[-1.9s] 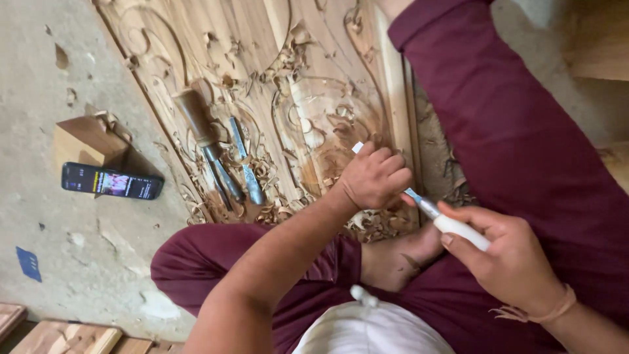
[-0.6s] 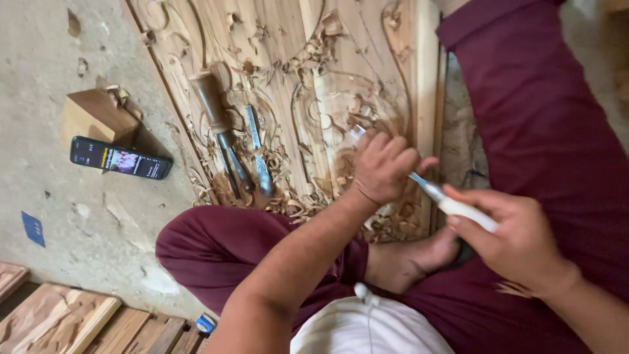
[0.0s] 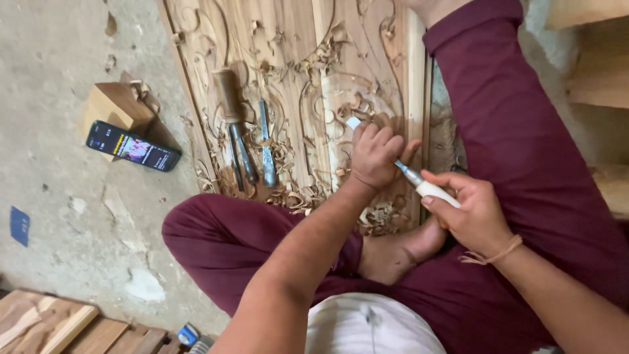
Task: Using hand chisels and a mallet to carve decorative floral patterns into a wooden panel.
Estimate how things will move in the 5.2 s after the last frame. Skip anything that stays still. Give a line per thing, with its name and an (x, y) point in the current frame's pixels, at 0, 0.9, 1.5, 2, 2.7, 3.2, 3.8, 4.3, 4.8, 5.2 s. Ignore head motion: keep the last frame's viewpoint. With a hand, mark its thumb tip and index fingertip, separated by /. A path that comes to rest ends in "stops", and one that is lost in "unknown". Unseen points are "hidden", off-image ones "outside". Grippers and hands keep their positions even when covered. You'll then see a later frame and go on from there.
white-handled chisel: (408, 172) (426, 193) (434, 177) (429, 176) (436, 163) (428, 142) (418, 199) (412, 225) (425, 215) (418, 215)
left hand: (418, 146)/(397, 153) (420, 188)/(415, 172) (420, 178)/(421, 156) (416, 176)/(410, 157) (422, 164)/(412, 147) (422, 143)/(408, 128) (398, 179)/(408, 161) (397, 215)/(422, 188) (418, 199)/(425, 188) (419, 200)/(413, 191)
right hand: (425, 201)/(420, 176) (441, 225)/(442, 198) (459, 205)/(450, 180) (455, 212)/(449, 183) (458, 192)/(450, 166) (454, 164)/(440, 142) (435, 238)/(424, 208) (426, 266)/(425, 227) (431, 257)/(437, 220) (424, 262)/(429, 226)

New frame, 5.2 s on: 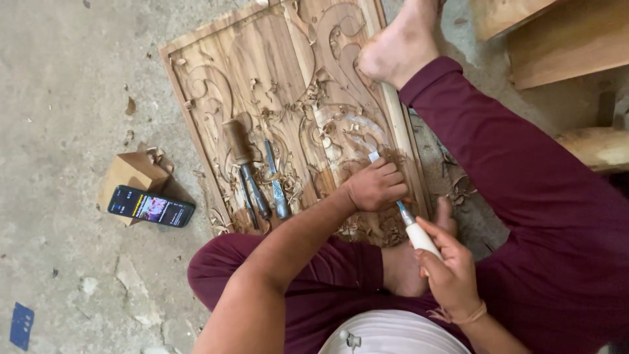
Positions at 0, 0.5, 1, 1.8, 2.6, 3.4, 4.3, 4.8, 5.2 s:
white-handled chisel: (405, 212) (405, 209) (402, 212) (414, 206) (408, 197) (410, 207) (412, 198) (397, 191) (400, 201)
left hand: (404, 200)/(397, 192) (411, 196)/(397, 187) (417, 192)/(399, 186) (420, 181)/(401, 182) (417, 167)/(400, 169) (421, 183)/(404, 183) (417, 168)/(398, 172) (409, 163)/(397, 168) (408, 172)/(391, 175)
right hand: (419, 252)/(416, 220) (415, 194)/(419, 182) (379, 57)/(385, 59) (375, 57)/(384, 65) (386, 155)/(393, 147) (414, 247)/(424, 216) (466, 231)/(478, 203) (400, 217)/(404, 190) (416, 235)/(413, 211)

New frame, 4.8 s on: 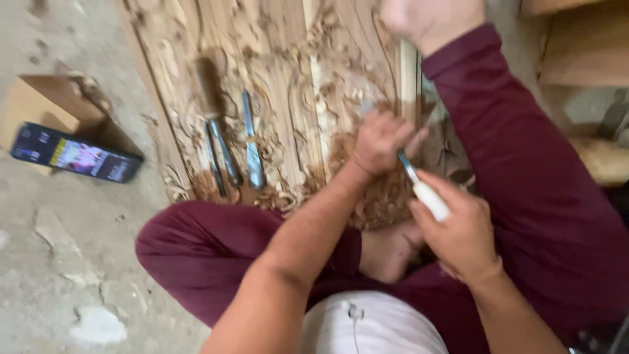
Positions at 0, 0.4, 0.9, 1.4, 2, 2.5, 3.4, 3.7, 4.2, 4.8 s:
white-handled chisel: (408, 169) (408, 180) (402, 183) (424, 236) (423, 222) (414, 228) (417, 224) (410, 216) (419, 221) (415, 218)
left hand: (423, 138)/(408, 142) (422, 148)/(402, 150) (422, 151)/(400, 155) (435, 211)/(433, 203) (414, 203)/(422, 187) (426, 207)/(421, 200) (425, 207)/(415, 198) (430, 193)/(410, 190) (435, 198)/(416, 193) (431, 196)/(408, 191)
right hand: (411, 201)/(420, 171) (421, 219)/(420, 192) (413, 223)/(415, 199) (429, 281)/(436, 238) (434, 257)/(436, 225) (421, 268)/(425, 236) (426, 260)/(425, 231) (415, 251)/(421, 222) (425, 260)/(428, 230) (422, 256)/(424, 226)

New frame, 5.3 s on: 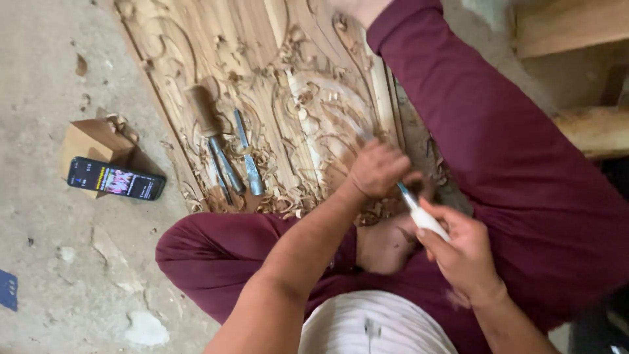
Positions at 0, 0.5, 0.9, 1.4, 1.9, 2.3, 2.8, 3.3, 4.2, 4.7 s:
white-handled chisel: (406, 195) (404, 186) (408, 198) (409, 198) (410, 197) (407, 182) (404, 212) (396, 210) (399, 179) (397, 188)
left hand: (418, 168)/(397, 168) (416, 157)/(400, 157) (418, 173)/(397, 169) (419, 176)/(398, 169) (421, 176)/(398, 171) (418, 153)/(400, 154) (422, 191)/(412, 185) (423, 187)/(402, 183) (417, 146)/(399, 148) (417, 153)/(398, 155)
right hand: (418, 225)/(416, 197) (416, 219)/(415, 193) (421, 231)/(417, 202) (425, 235)/(423, 207) (431, 234)/(426, 205) (420, 218)/(419, 187) (400, 262)/(410, 207) (391, 259)/(406, 204) (401, 226)/(403, 169) (394, 237)/(402, 181)

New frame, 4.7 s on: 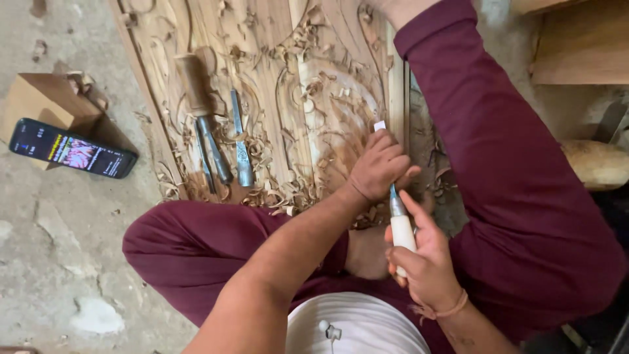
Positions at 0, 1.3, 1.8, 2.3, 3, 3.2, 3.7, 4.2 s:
white-handled chisel: (395, 201) (434, 239) (433, 249) (406, 222) (406, 185) (404, 180) (394, 208) (396, 314)
left hand: (417, 167)/(398, 167) (314, 135)/(296, 89) (365, 247)/(383, 214) (379, 215)/(386, 171) (392, 183)/(394, 167) (388, 174)/(386, 162) (383, 199)/(381, 185) (372, 292)/(377, 273)
right hand: (390, 251)/(400, 194) (432, 282)/(442, 243) (435, 288)/(443, 251) (417, 258)/(418, 222) (426, 219)/(414, 189) (426, 213)/(414, 184) (410, 239)/(400, 210) outside/(404, 308)

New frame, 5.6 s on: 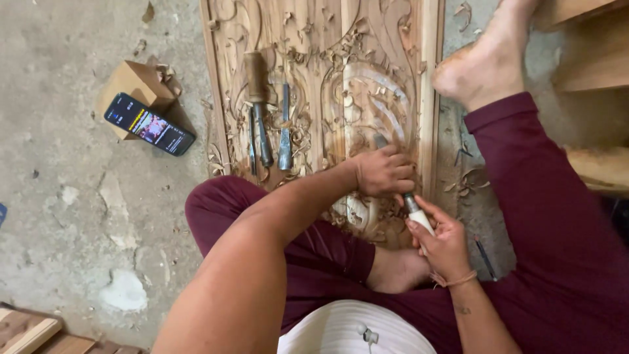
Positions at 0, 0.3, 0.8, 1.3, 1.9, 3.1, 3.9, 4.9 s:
white-handled chisel: (409, 201) (409, 193) (408, 190) (406, 159) (384, 194) (377, 189) (394, 183) (421, 170)
left hand: (402, 203)/(410, 184) (404, 197)/(402, 177) (406, 192)/(406, 170) (406, 162)/(393, 148) (397, 178)/(386, 167) (400, 175)/(379, 169) (401, 176)/(391, 163) (420, 172)/(409, 157)
right hand: (410, 224)/(415, 197) (411, 218)/(416, 190) (411, 215)/(414, 190) (419, 180)/(413, 155) (386, 224)/(387, 194) (381, 218)/(386, 194) (400, 214)/(403, 185) (440, 186)/(433, 171)

